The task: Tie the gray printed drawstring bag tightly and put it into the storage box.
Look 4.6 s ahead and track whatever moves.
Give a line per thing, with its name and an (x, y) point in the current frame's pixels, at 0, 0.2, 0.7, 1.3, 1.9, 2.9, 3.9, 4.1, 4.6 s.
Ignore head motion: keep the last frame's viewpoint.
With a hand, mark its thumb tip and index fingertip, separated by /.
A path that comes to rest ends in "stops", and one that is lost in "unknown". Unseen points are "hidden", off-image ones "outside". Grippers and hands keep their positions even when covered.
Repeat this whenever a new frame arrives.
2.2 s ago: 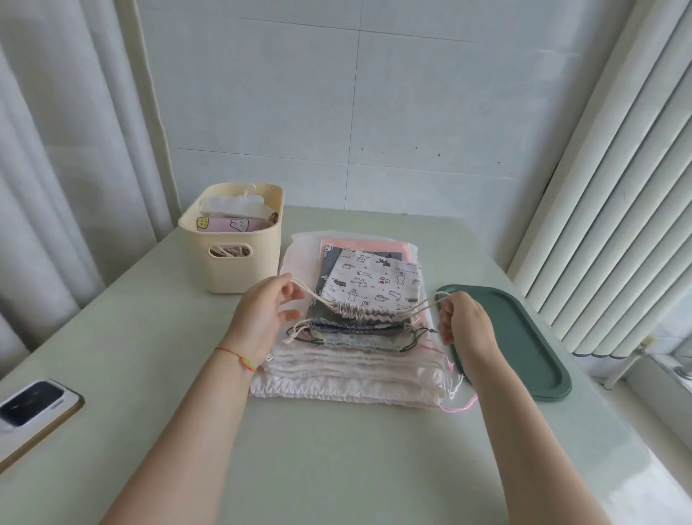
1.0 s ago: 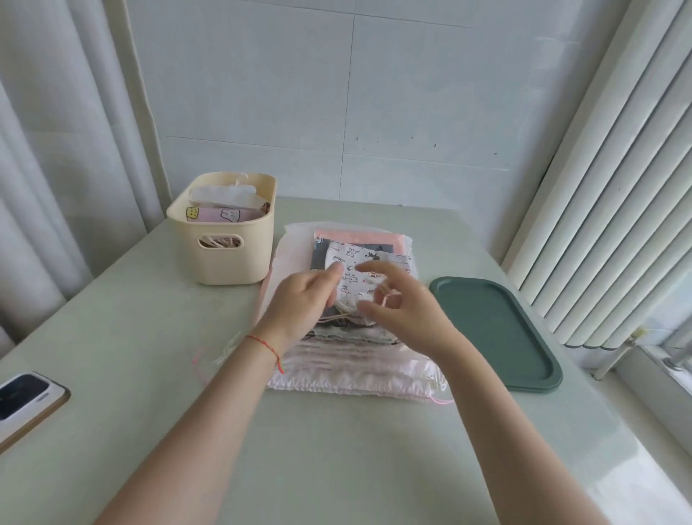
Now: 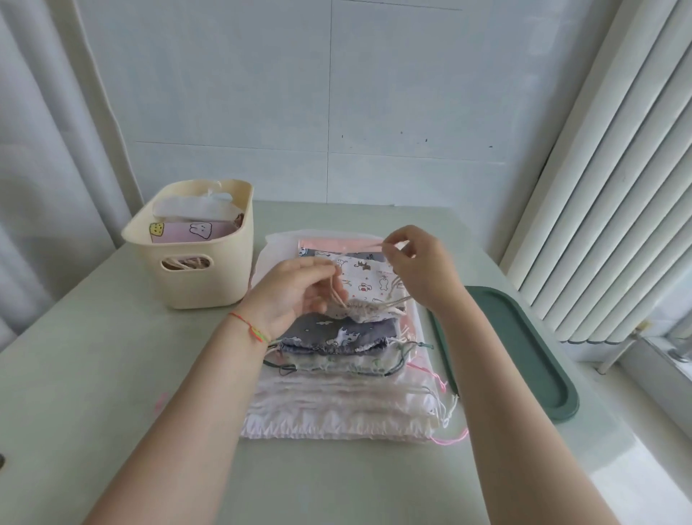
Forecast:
white cartoon-print drawstring bag: (363, 287) (348, 287) (359, 295) (348, 306) (343, 303) (346, 303) (350, 293) (350, 292) (340, 297)
left hand: (334, 268)/(341, 273) (308, 259)/(311, 258) (355, 291)/(362, 296) (345, 275)/(344, 290) (342, 286)/(343, 277) (336, 278)/(338, 270) (330, 276)/(326, 281) (327, 277)/(322, 283) (306, 222)/(320, 279)
right hand: (384, 243)/(386, 240) (364, 298)/(369, 276) (354, 259)/(365, 282) (347, 280)/(346, 271) (342, 284)/(341, 292) (349, 283)/(349, 268) (386, 234)/(396, 245) (377, 250)/(403, 264) (345, 285)/(355, 281)

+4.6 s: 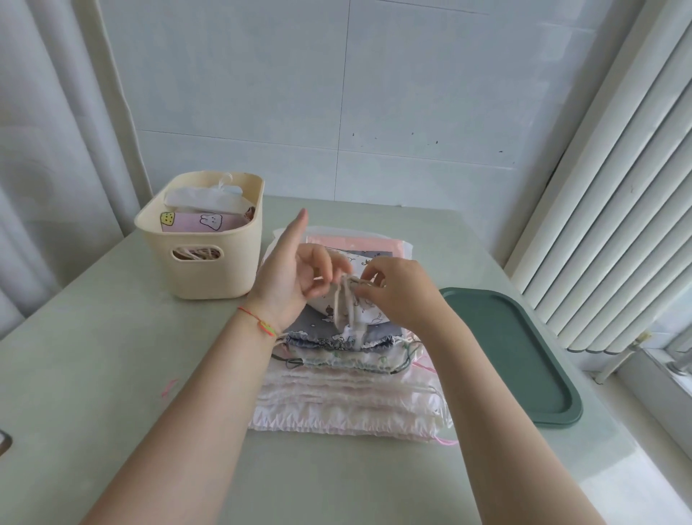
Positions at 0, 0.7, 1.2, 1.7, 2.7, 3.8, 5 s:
left hand: (321, 217)/(332, 274) (351, 285)/(350, 299) (337, 254)/(337, 271) (363, 281)/(353, 301) (341, 273)/(344, 283) (350, 277)/(347, 280) (348, 277)/(347, 279)
right hand: (354, 282)/(364, 278) (353, 275)/(368, 270) (353, 289)/(358, 282) (360, 261)/(368, 288) (356, 284)/(361, 285) (351, 273)/(358, 269) (359, 280)/(355, 280)

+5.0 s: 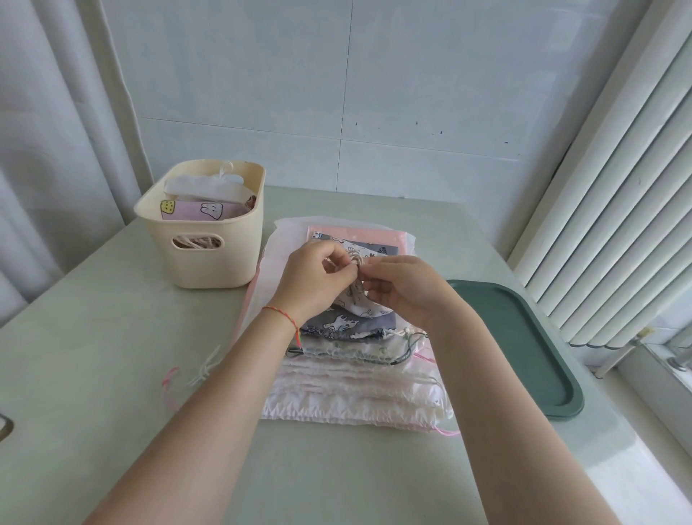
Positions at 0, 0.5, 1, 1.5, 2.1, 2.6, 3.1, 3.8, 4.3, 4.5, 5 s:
white cartoon-print drawstring bag: (361, 289) (368, 285) (367, 278) (359, 279) (366, 270) (287, 159) (184, 210) (221, 215) (200, 212) stops
gray printed drawstring bag: (348, 324) (348, 324) (348, 324) (348, 324) (348, 324) (348, 324) (348, 324) (348, 324) (348, 324) (344, 285) (344, 270)
left hand: (350, 267)/(348, 269) (354, 289)/(349, 292) (348, 262)/(337, 272) (336, 255)/(341, 247) (347, 264)/(352, 235) (219, 173)/(213, 156) (115, 177)/(116, 161) (197, 192)/(202, 212) (300, 295)/(304, 305) (297, 327)/(289, 322) (290, 266)/(297, 271)
right hand: (360, 271)/(357, 270) (402, 253)/(391, 254) (391, 237)/(386, 245) (373, 259)/(391, 262) (367, 257)/(371, 240) (307, 146)/(308, 153) (195, 203)/(202, 205) (225, 188)/(233, 200) (324, 330)/(336, 320) (367, 326)/(369, 317) (342, 304)/(363, 294)

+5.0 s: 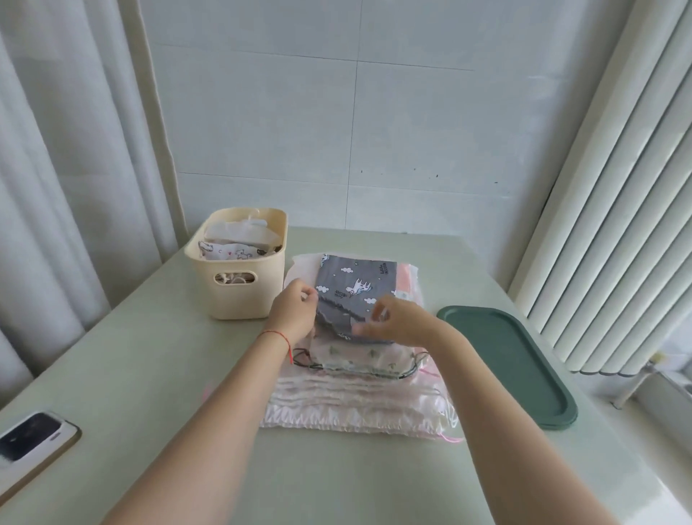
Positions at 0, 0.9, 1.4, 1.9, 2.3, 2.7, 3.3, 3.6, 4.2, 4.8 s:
gray printed drawstring bag: (356, 297) (372, 294) (370, 299) (363, 303) (367, 315) (367, 305) (364, 305) (363, 306) (360, 312) (357, 312)
left hand: (310, 295)/(316, 299) (323, 290)/(312, 308) (341, 281)/(341, 294) (337, 276)/(338, 296) (359, 259)/(353, 282) (357, 293)/(359, 301) (342, 289)/(346, 293) (361, 289)/(361, 295) (362, 293)/(364, 308) (352, 288)/(357, 295)
right hand: (355, 326)/(373, 318) (441, 288)/(439, 290) (399, 266)/(404, 278) (381, 285)/(383, 292) (352, 300)/(349, 290) (387, 263)/(384, 267) (372, 321)/(379, 318) (379, 287)/(390, 301) (373, 298)/(361, 285) (360, 297)/(367, 306)

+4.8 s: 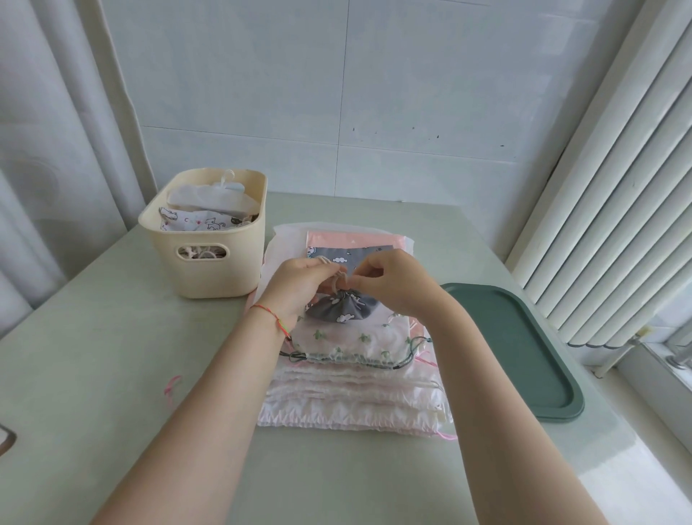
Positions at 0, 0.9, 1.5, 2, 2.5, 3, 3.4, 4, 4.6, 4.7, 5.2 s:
gray printed drawstring bag: (345, 292) (359, 300) (356, 303) (363, 284) (362, 289) (355, 278) (354, 266) (356, 269) (344, 282) (347, 282) (352, 292)
left hand: (339, 266)/(345, 274) (348, 276)/(355, 267) (353, 265)/(352, 271) (349, 272)/(345, 278) (330, 276)/(327, 282) (332, 232)/(345, 267) (355, 271)/(344, 292) (342, 255)/(336, 276) (351, 269)/(350, 282) (360, 289)/(359, 282) (342, 258)/(347, 278)
right hand: (349, 276)/(357, 286) (363, 275)/(358, 260) (360, 279)/(352, 265) (393, 252)/(382, 263) (392, 252)/(416, 260) (370, 286)/(365, 283) (375, 275)/(369, 271) (375, 279)/(368, 275) (365, 286)/(372, 295) (358, 275)/(382, 290) (356, 275)/(347, 266)

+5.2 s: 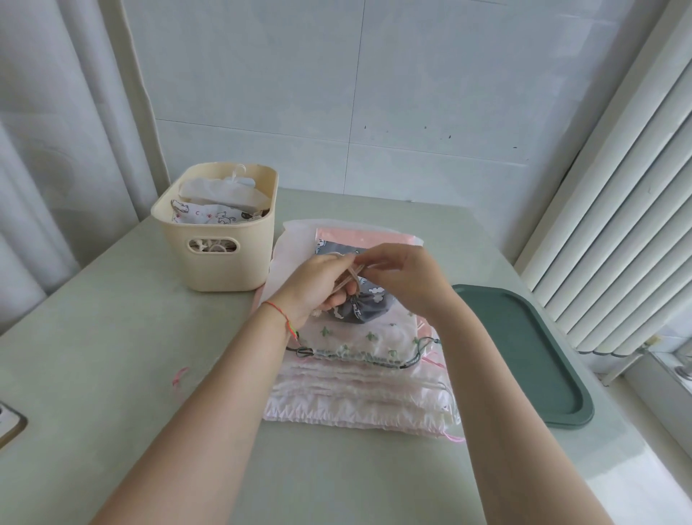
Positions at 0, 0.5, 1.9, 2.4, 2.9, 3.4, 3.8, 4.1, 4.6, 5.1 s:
gray printed drawstring bag: (361, 290) (357, 287) (358, 290) (375, 271) (374, 274) (378, 276) (372, 280) (372, 290) (341, 301) (328, 305)
left hand: (352, 255)/(356, 276) (351, 262)/(351, 274) (357, 277)/(353, 289) (359, 275)/(362, 262) (364, 282)/(363, 284) (365, 296)/(362, 298) (347, 280)/(355, 267) (343, 266)/(341, 270) (326, 261)/(326, 258) (307, 290)/(291, 294)
right hand: (365, 272)/(356, 263) (370, 271)/(371, 269) (372, 272)/(365, 273) (370, 284)/(368, 288) (376, 286)/(362, 286) (401, 263)/(398, 264) (386, 261)/(381, 267) (386, 260)/(384, 267) (364, 273)/(357, 262) (355, 281)/(344, 274)

